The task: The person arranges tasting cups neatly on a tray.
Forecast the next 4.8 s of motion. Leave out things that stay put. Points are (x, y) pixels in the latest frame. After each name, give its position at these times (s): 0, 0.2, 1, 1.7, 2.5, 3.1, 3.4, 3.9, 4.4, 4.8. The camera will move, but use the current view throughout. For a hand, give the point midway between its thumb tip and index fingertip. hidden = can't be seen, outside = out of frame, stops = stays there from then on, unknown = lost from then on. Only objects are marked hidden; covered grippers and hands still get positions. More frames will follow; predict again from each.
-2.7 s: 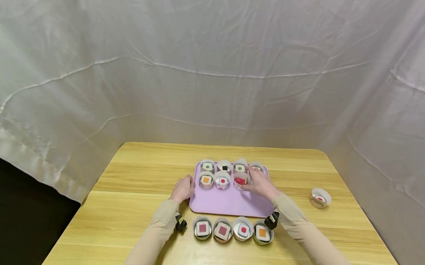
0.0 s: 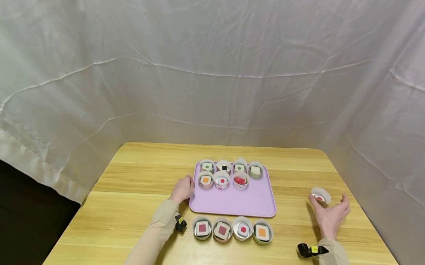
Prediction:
tasting cup with red-dot sushi: (321, 197) (321, 197) (321, 197) (319, 196) (300, 189) (289, 184) (284, 180) (273, 179) (266, 179) (263, 180)
right hand: (329, 194) (328, 194) (325, 194) (324, 194) (304, 185) (293, 179) (287, 175) (274, 173) (267, 173) (264, 173)

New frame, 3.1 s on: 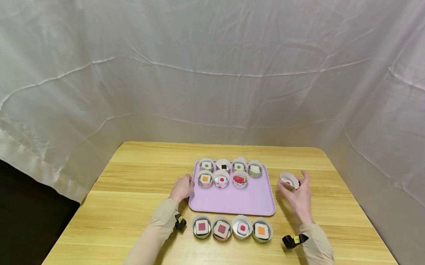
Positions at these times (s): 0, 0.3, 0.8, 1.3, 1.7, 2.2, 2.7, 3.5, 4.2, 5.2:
tasting cup with red-dot sushi: (288, 183) (284, 179) (272, 178) (266, 178) (262, 179) (260, 181) stops
right hand: (292, 178) (286, 174) (274, 172) (267, 172) (263, 172) (263, 173) (262, 173) (272, 173) (269, 184) (269, 185)

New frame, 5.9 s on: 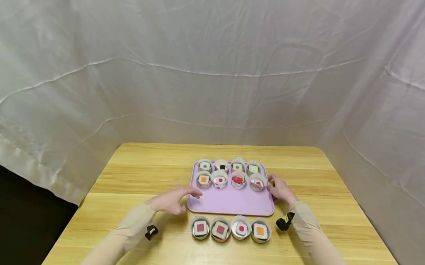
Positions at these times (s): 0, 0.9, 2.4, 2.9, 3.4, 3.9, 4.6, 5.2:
green tasting cup with maroon-square sushi: (201, 228) (201, 228) (201, 227) (199, 220) (199, 208) (200, 199) (202, 196) (203, 197)
left hand: (193, 202) (204, 230) (206, 231) (204, 224) (203, 211) (204, 199) stops

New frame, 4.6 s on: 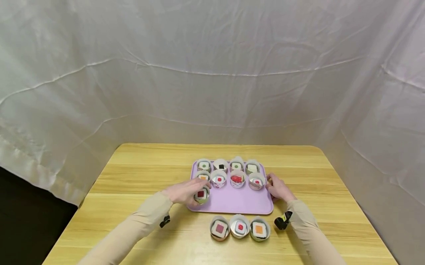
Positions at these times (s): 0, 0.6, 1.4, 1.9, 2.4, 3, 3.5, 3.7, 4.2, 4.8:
left hand: (206, 198) (206, 200) (205, 200) (205, 200) (205, 200) (207, 198) (212, 203) (213, 209) (220, 224) (225, 229)

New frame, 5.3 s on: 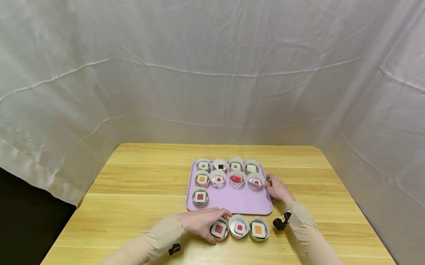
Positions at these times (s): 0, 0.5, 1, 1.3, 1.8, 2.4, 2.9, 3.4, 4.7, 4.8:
pinkish tasting cup with maroon-square sushi: (219, 229) (219, 229) (218, 228) (217, 223) (216, 209) (218, 196) (220, 187) (220, 191) (220, 196) (220, 196)
left hand: (225, 230) (224, 229) (224, 226) (223, 220) (223, 204) (224, 192) (225, 184) (226, 189) (226, 195) (226, 195)

